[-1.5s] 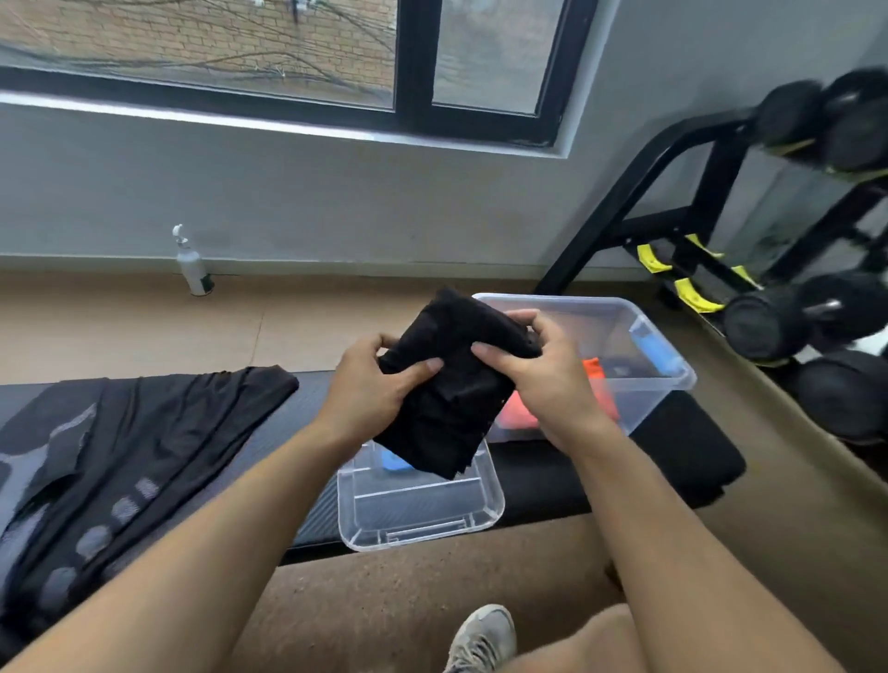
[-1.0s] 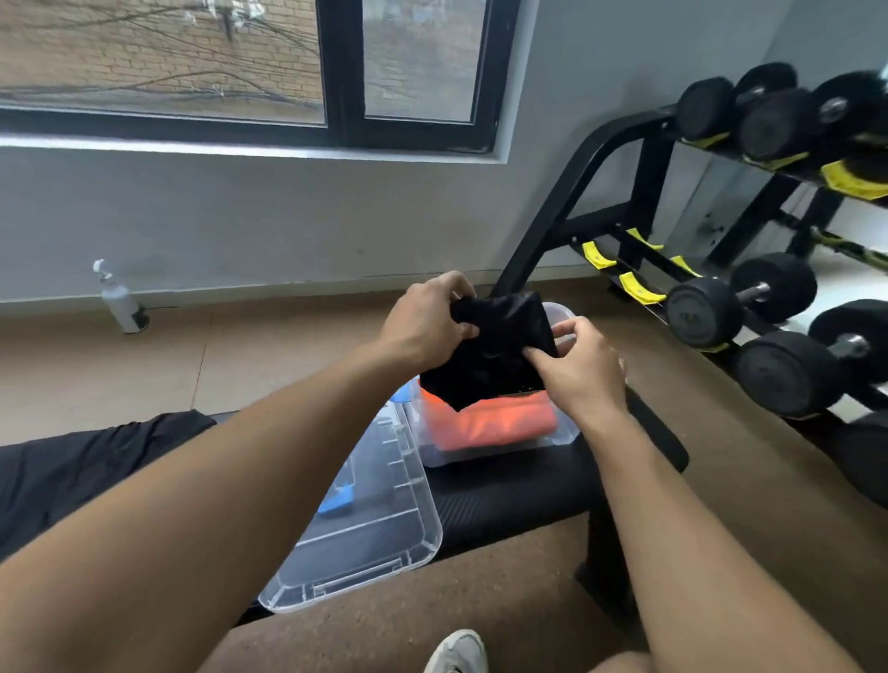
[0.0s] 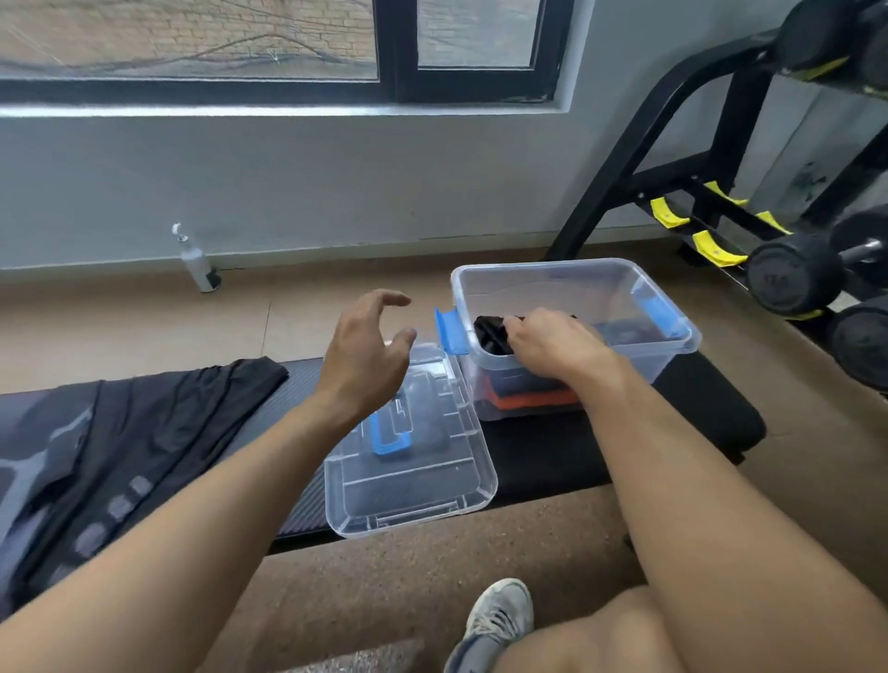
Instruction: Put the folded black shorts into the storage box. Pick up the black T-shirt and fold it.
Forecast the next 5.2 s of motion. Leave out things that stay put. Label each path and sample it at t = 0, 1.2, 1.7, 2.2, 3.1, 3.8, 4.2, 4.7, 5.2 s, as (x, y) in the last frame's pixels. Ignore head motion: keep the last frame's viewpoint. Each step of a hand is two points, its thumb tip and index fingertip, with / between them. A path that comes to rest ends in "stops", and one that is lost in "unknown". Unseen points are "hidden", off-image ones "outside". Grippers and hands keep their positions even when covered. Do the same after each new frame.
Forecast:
black shorts: (497, 337) (366, 387) stops
black T-shirt with gray pattern: (118, 451) (84, 476) (66, 535) outside (146, 509) (63, 572) outside outside (15, 587)
left hand: (408, 326)/(408, 299) (82, 474)/(74, 477) (121, 438)/(134, 448) outside outside (45, 403)/(59, 418) (110, 408)/(127, 421) (134, 457)/(166, 435) (53, 406)/(57, 400)
right hand: (518, 324)/(520, 343) (219, 471)/(200, 416) (135, 468)/(120, 427) outside/(74, 653) (378, 357)/(361, 366) (203, 401)/(212, 384) (109, 535)/(58, 497) (90, 459)/(152, 418) (211, 484)/(208, 456)

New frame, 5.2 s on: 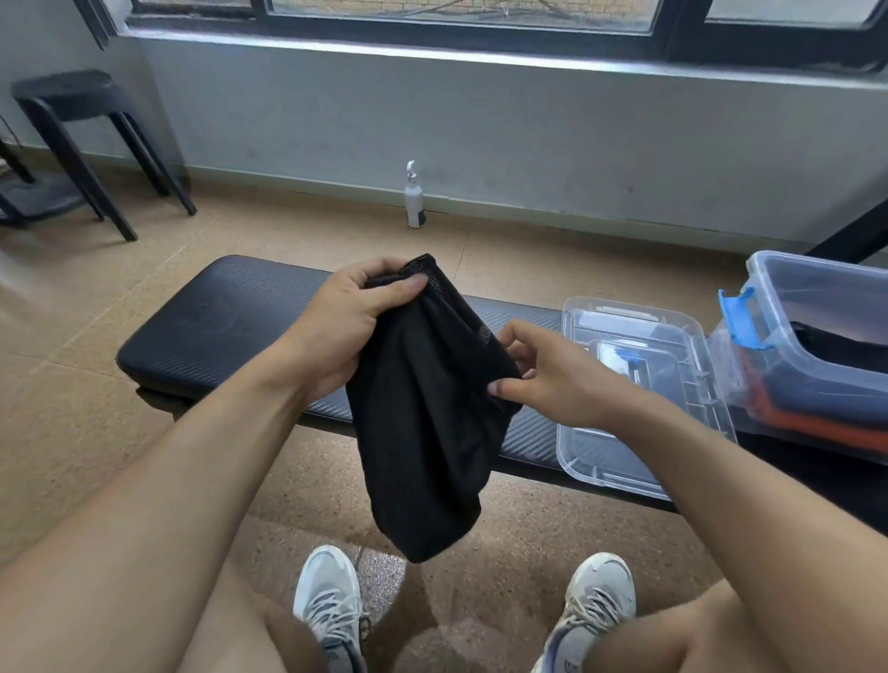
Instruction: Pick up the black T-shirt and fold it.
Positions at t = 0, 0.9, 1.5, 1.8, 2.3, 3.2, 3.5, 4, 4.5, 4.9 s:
black T-shirt with gray pattern: (427, 409) (420, 435) (435, 440) (451, 399) (485, 429) (474, 431) (445, 423) (452, 416) (440, 428) (466, 397)
left hand: (426, 280)/(432, 276) (460, 320)/(472, 309) (368, 253)/(353, 272) (267, 238)/(261, 260) (488, 331)/(492, 336) (402, 263)/(401, 264) (465, 304)/(479, 294) (449, 321)/(452, 281) (359, 279)/(351, 250) (351, 283)/(343, 262)
right hand: (490, 388)/(494, 363) (462, 365)/(452, 321) (508, 339)/(540, 343) (580, 268)/(616, 291) (514, 290)/(535, 308) (531, 319)/(519, 317) (490, 380)/(467, 355) (466, 399)/(497, 403) (526, 385)/(522, 389) (554, 319)/(566, 309)

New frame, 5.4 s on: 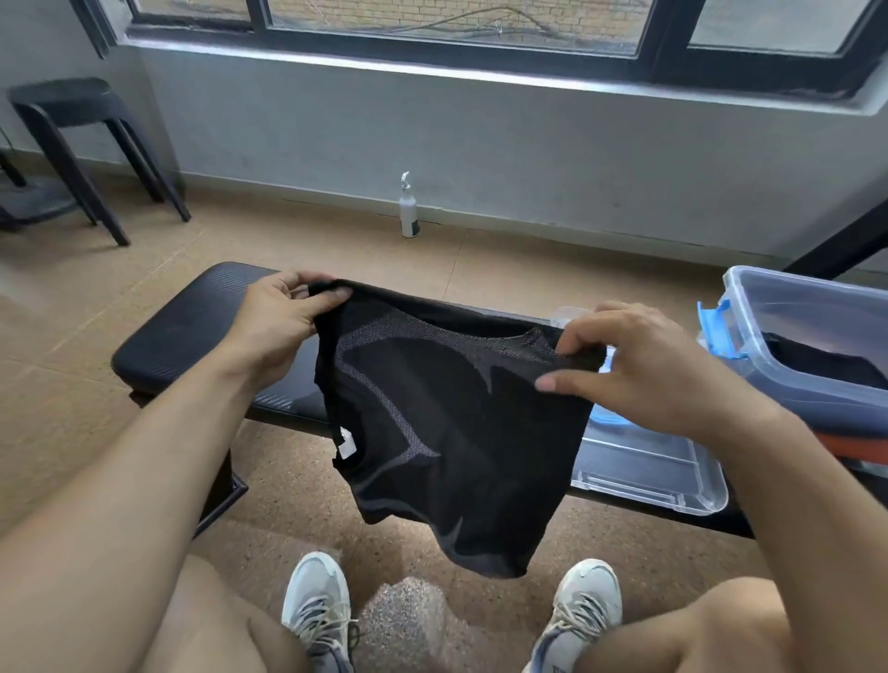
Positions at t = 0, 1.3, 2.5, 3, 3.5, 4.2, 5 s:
black T-shirt with gray pattern: (451, 416) (437, 415) (467, 380) (438, 356) (440, 388) (444, 370) (454, 343)
left hand: (344, 294)/(336, 282) (338, 272)/(337, 275) (369, 414)/(320, 419) (270, 316)/(268, 296) (278, 368)/(280, 370) (310, 298)/(310, 307) (401, 260)/(404, 264)
right hand: (536, 378)/(571, 374) (514, 381)/(506, 382) (597, 413)/(627, 407) (591, 403)/(576, 363) (590, 401)/(608, 419) (578, 327)/(580, 357) (516, 261)/(512, 279)

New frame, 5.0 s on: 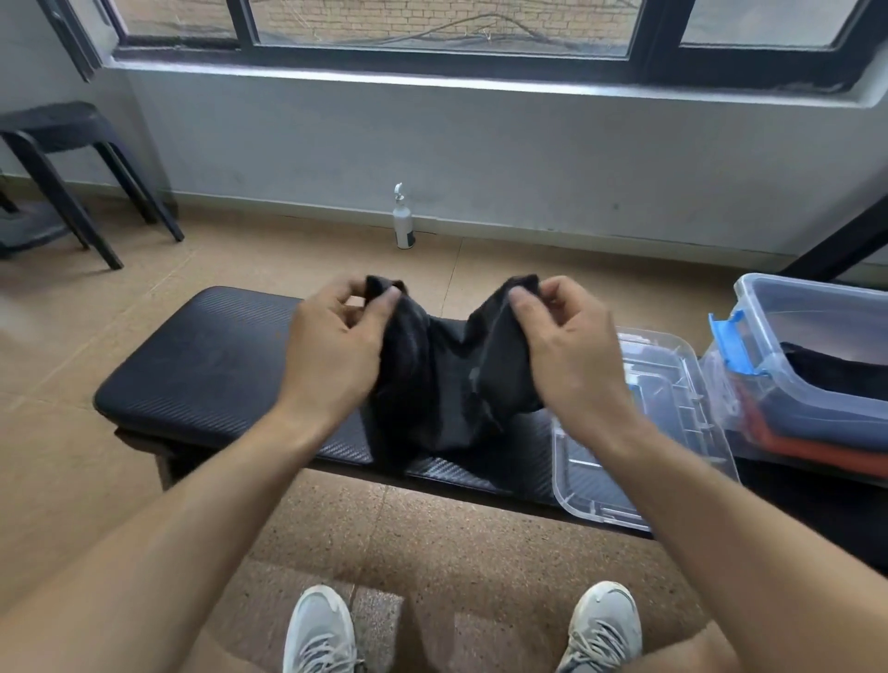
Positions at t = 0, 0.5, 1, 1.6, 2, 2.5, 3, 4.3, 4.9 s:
black T-shirt with gray pattern: (451, 375) (433, 422) (409, 447) (445, 404) (447, 402) (453, 346) (445, 377) (430, 437) (439, 376)
left hand: (391, 288)/(394, 291) (419, 304)/(422, 305) (344, 270)/(357, 266) (336, 264)/(364, 266) (377, 287)/(379, 302) (384, 281)/(389, 277) (374, 371)/(383, 364) (414, 439)/(408, 371) (419, 306)/(432, 301)
right hand: (514, 285)/(511, 305) (463, 364)/(429, 312) (461, 435)/(498, 414) (576, 464)/(507, 364) (508, 334)/(536, 329) (513, 286)/(529, 277) (501, 403)/(502, 389) (452, 405)/(464, 385) (478, 350)/(486, 328)

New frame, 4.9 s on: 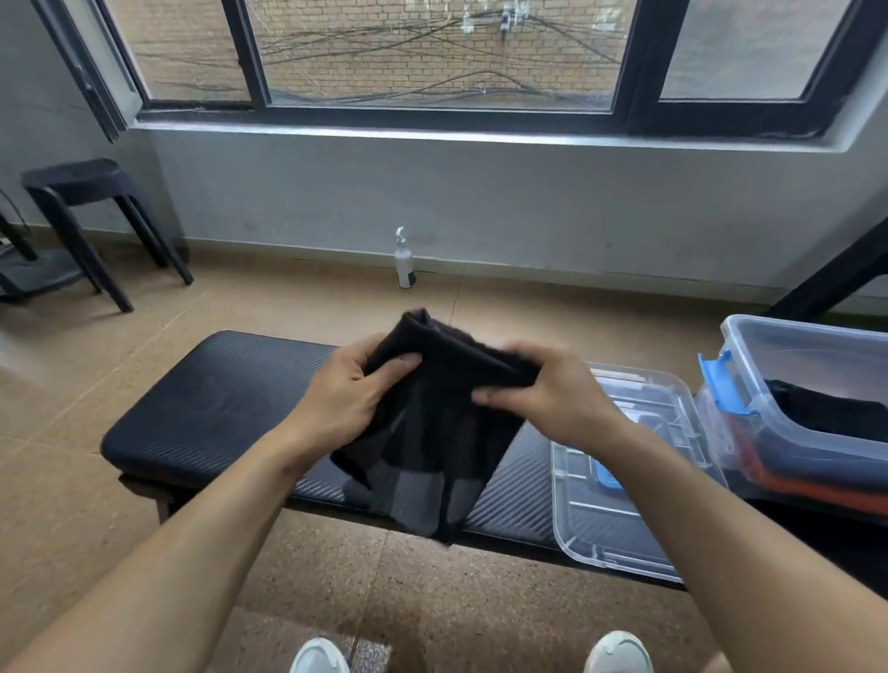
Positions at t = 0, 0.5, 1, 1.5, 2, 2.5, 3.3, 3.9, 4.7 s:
black T-shirt with gray pattern: (437, 420) (438, 476) (452, 493) (453, 483) (457, 490) (455, 498) (451, 472) (448, 477) (451, 487)
left hand: (417, 354)/(429, 348) (404, 507)/(405, 493) (420, 443)/(417, 411) (423, 432)/(413, 419) (422, 448)/(397, 435) (437, 452)/(424, 447) (408, 446)/(415, 441) (387, 432)/(409, 424) (449, 498)/(422, 418)
right hand: (475, 394)/(482, 373) (483, 545)/(482, 510) (473, 447)/(493, 432) (473, 429)/(497, 438) (465, 435)/(478, 380) (466, 479)/(483, 448) (480, 450)/(469, 434) (448, 532)/(434, 481) (462, 510)/(440, 486)

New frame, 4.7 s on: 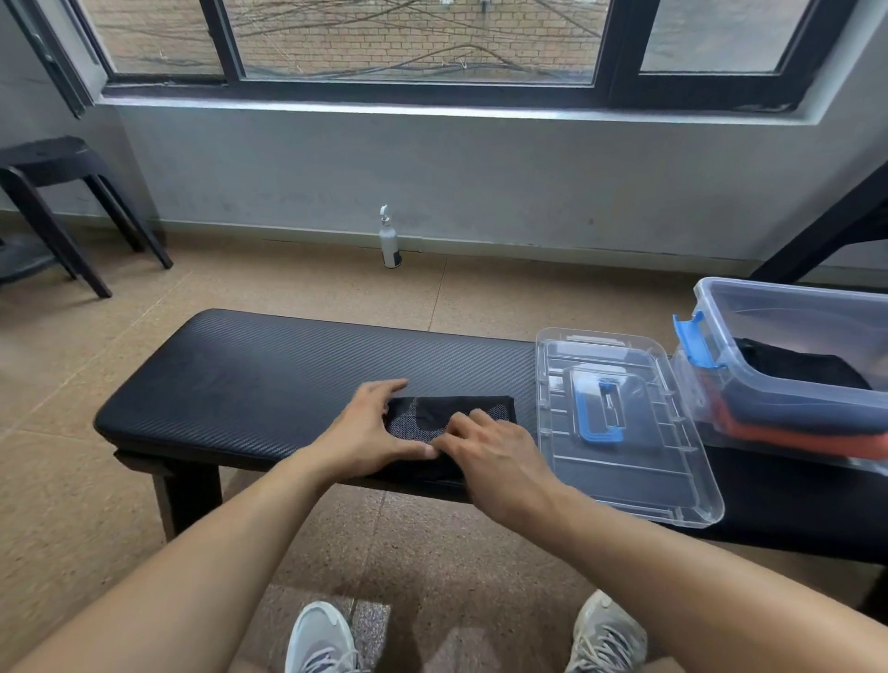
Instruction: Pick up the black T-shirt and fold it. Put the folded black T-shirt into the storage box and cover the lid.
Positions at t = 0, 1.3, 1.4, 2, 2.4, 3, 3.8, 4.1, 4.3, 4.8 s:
black T-shirt with gray pattern: (444, 427) (610, 334) (661, 317) (842, 332) (790, 344) (861, 351) stops
clear lid with blue handle: (616, 415) (616, 415) (616, 415) (616, 415) (616, 415) (617, 429) (700, 274) (766, 315) (827, 324) (813, 344)
clear storage box with blue latches: (794, 372) (794, 372) (794, 372) (794, 372) (794, 372) (794, 372) (794, 372) (794, 372) (794, 372) (764, 399)
left hand: (441, 455)/(413, 385) (541, 319)/(524, 326) (575, 317)/(564, 308) (781, 334)/(756, 307) (715, 330)/(711, 307) (576, 386)/(555, 356) (569, 290)/(526, 273) (659, 323)/(618, 274) (729, 327)/(700, 269) (716, 315)/(704, 297)
right hand: (453, 466)/(432, 446) (639, 331)/(646, 310) (696, 314)/(703, 292) outside (806, 319)/(793, 315) (652, 385)/(661, 371) (870, 276)/outside outside outside outside

